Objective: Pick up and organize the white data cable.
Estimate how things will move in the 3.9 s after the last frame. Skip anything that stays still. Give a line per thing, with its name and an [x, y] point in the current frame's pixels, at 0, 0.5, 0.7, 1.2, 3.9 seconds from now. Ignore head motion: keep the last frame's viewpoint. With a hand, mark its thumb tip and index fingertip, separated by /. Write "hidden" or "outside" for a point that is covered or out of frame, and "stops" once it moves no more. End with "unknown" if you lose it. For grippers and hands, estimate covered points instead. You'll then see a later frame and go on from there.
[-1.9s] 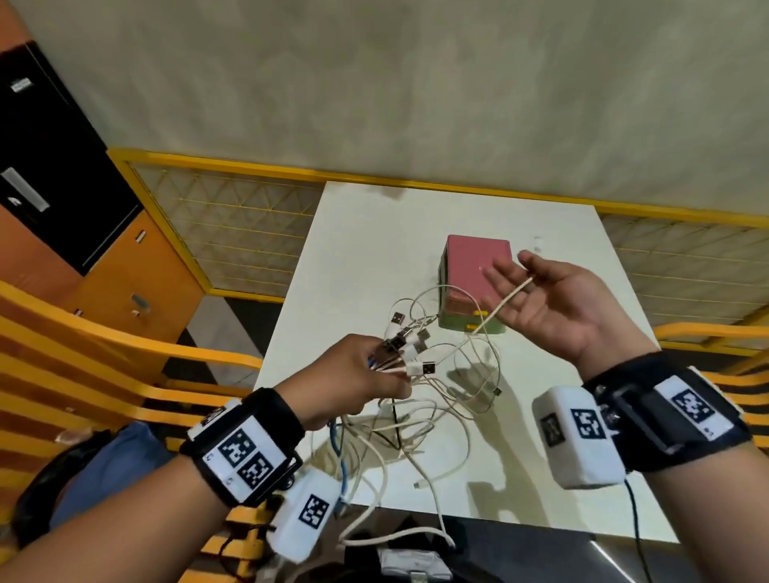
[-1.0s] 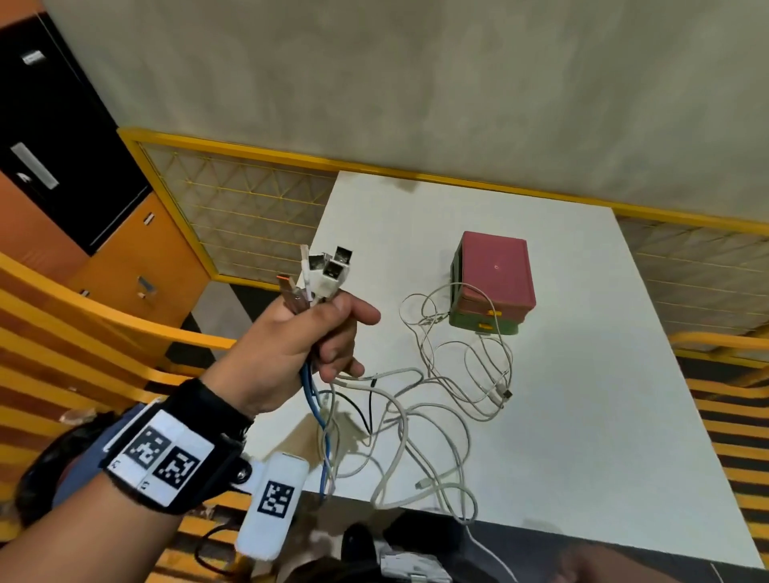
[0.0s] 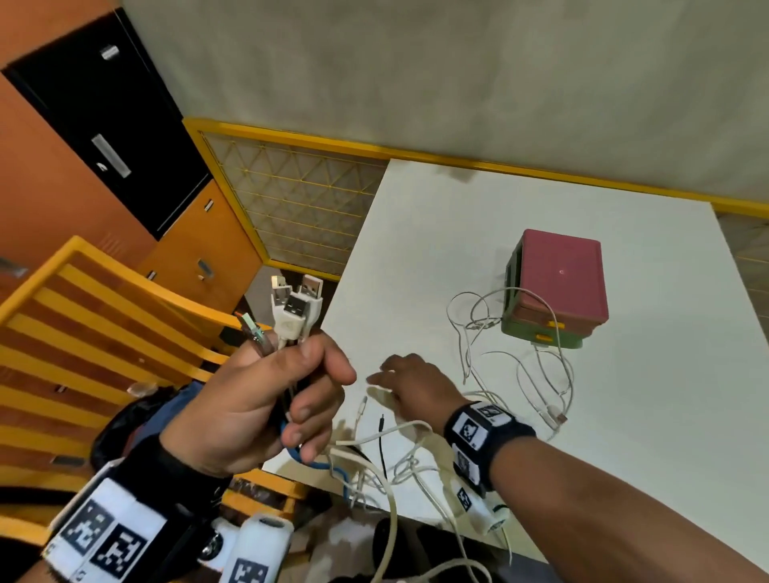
bundle of white, blue and black data cables: [318, 439] [327, 409] [400, 388] [543, 377] [227, 408]
left hand: [325, 344]/[351, 375] [335, 319]/[360, 345] [427, 294]/[447, 307] [624, 303]/[642, 340] [245, 352]/[248, 386]
right hand: [382, 391]/[369, 381] [436, 365]/[430, 364] [493, 343]/[486, 333] [666, 297]/[683, 258] [665, 399]/[683, 380]

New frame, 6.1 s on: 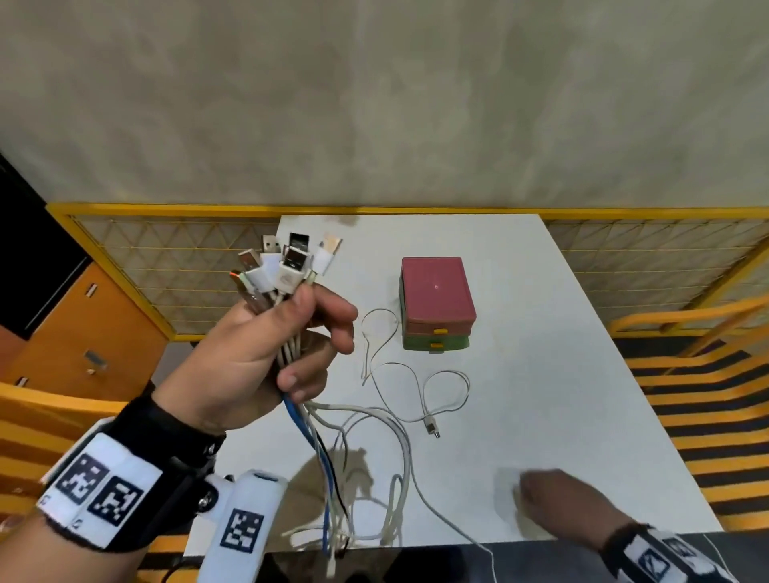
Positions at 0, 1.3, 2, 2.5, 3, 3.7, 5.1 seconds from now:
bundle of white, blue and black data cables: [310, 403] [308, 338] [402, 355] [390, 366] [260, 436] [386, 412] [345, 462]
thin white data cable: [411, 379] [442, 340] [485, 357] [455, 409] [432, 360] [413, 437] [479, 371]
left hand: [308, 295]/[344, 318] [343, 239]/[367, 245] [443, 274]/[465, 288] [421, 277]/[442, 293] [284, 382]/[294, 399] [437, 361]/[428, 352] [392, 445]/[372, 431]
right hand: [529, 498]/[549, 518] [499, 294]/[503, 282] [455, 235]/[455, 211] [445, 331]/[419, 378] [530, 295]/[526, 292] [434, 300]/[395, 318] [567, 296]/[548, 285]

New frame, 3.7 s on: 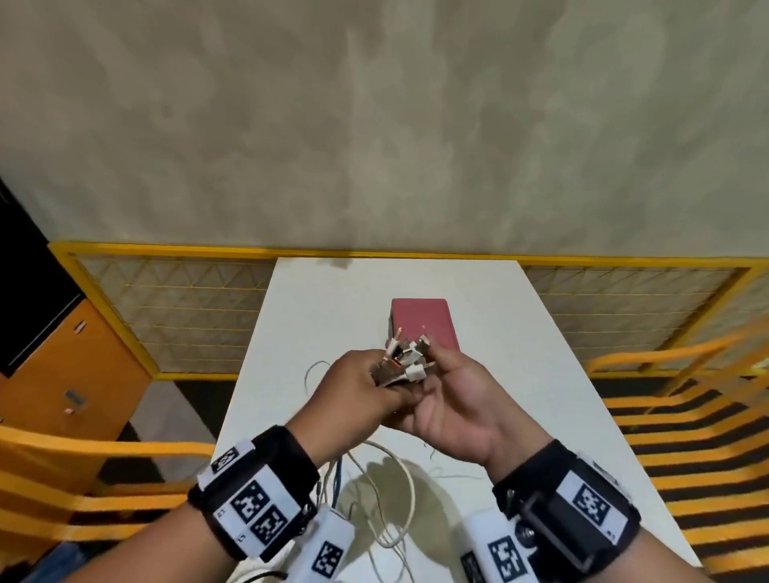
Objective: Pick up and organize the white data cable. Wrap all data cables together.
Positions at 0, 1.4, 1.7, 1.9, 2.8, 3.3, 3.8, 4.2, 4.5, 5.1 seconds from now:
bundle of white, blue and black data cables: [379, 439] [340, 487] [330, 488] [331, 455] [505, 331] [489, 305] [489, 377] [466, 413] [444, 369] [452, 358]
thin white data cable: [402, 463] [464, 402] [499, 435] [469, 538] hidden hidden hidden hidden hidden hidden
left hand: [424, 391]/[416, 383] [384, 470]/[365, 457] [370, 449]/[346, 451] [367, 389]/[366, 399] [593, 274]/[570, 292] [522, 186]/[564, 229] [555, 262]/[617, 326] [482, 413]/[477, 410] [429, 318]/[455, 334] [454, 311]/[470, 286]
right hand: [421, 337]/[387, 352] [538, 335]/[521, 325] [613, 388]/[589, 377] [593, 485]/[589, 507] [471, 364]/[467, 321] [463, 386]/[473, 388] [453, 437]/[453, 442] [467, 407]/[480, 411] [451, 388]/[428, 356] [454, 399]/[462, 381]

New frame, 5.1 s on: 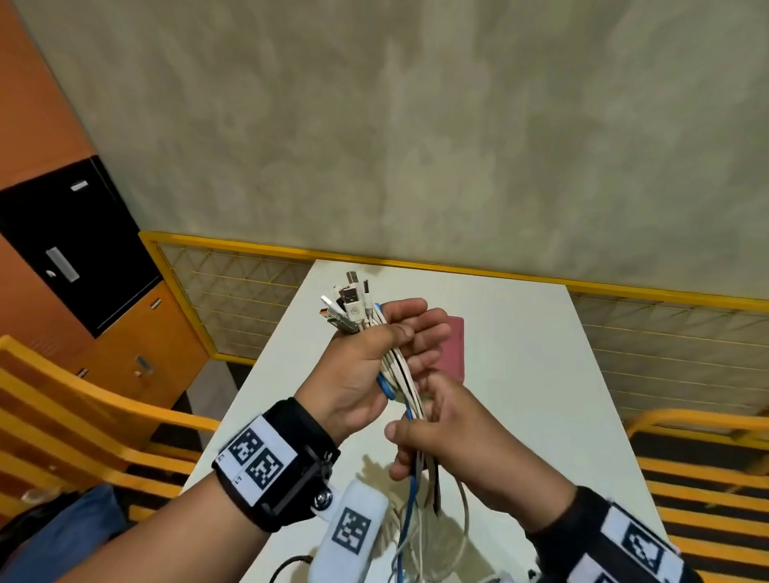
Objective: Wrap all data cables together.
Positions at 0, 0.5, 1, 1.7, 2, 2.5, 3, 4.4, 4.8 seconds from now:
bundle of white, blue and black data cables: [396, 379] [385, 437] [384, 414] [395, 383] [380, 365] [365, 429] [383, 374] [396, 467] [387, 466]
left hand: [409, 330]/[426, 305] [423, 377]/[455, 413] [384, 424]/[393, 421] [405, 341]/[420, 327] [376, 303]/[387, 293] [391, 412]/[398, 449] [395, 377]/[391, 402] [408, 536]/[387, 531] [383, 515]/[387, 495]
right hand: [392, 423]/[407, 405] [396, 492]/[391, 482] [390, 406]/[378, 418] [397, 418]/[419, 367] [384, 456]/[401, 436] [430, 432]/[429, 429] [398, 380]/[420, 388] [407, 470]/[413, 463] [403, 462]/[384, 457]

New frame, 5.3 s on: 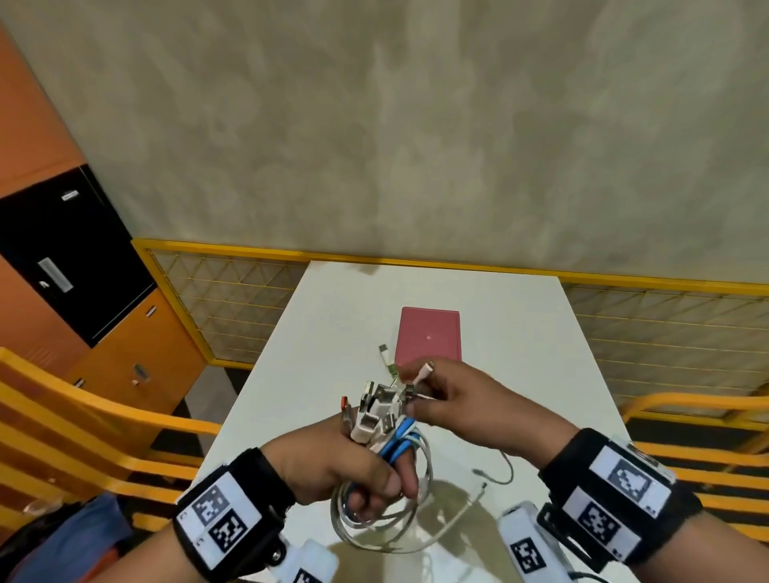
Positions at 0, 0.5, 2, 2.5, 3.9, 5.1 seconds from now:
bundle of white, blue and black data cables: [384, 457] [355, 369] [420, 447] [422, 437] [422, 444] [417, 414]
left hand: [396, 485]/[413, 483] [365, 334]/[372, 332] [435, 462]/[454, 460] [439, 461]/[452, 444] [431, 444]/[437, 402] [430, 399]/[435, 380]
right hand: [404, 406]/[394, 381] [440, 388]/[427, 454] [403, 434]/[395, 422] [409, 423]/[405, 397] [412, 447]/[398, 413] [416, 393]/[400, 381]

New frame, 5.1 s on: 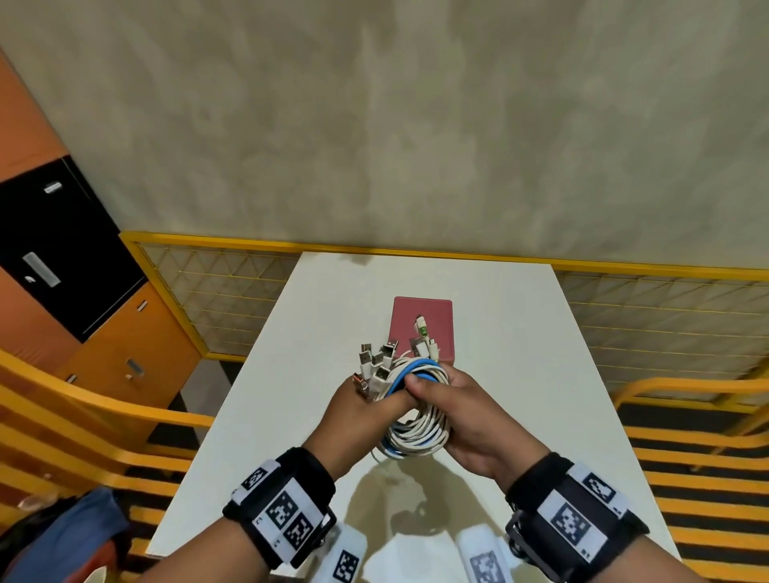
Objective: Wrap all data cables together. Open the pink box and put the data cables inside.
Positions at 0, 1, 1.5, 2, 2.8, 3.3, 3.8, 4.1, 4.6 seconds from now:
bundle of white, blue and black data cables: [406, 403] [399, 391] [393, 383] [398, 383] [399, 435] [386, 435] [317, 428] [298, 459] [311, 438]
pink box with pull-out drawer: [422, 331] [422, 331] [422, 331] [422, 331] [422, 331] [422, 331] [422, 331] [417, 332] [415, 364]
left hand: [419, 388]/[425, 369] [396, 376]/[419, 370] [388, 368]/[404, 359] [397, 372]/[412, 371] [406, 430]/[379, 378] [393, 427]/[407, 419] [328, 402]/[345, 405] [289, 425]/[314, 410] [317, 437]/[341, 425]
right hand: [405, 382]/[390, 370] [411, 336]/[388, 357] [442, 351]/[415, 352] [445, 377]/[417, 395] [402, 412]/[409, 380] [398, 372]/[398, 379] [415, 372]/[415, 384] [417, 374]/[413, 374] [414, 418]/[407, 421]

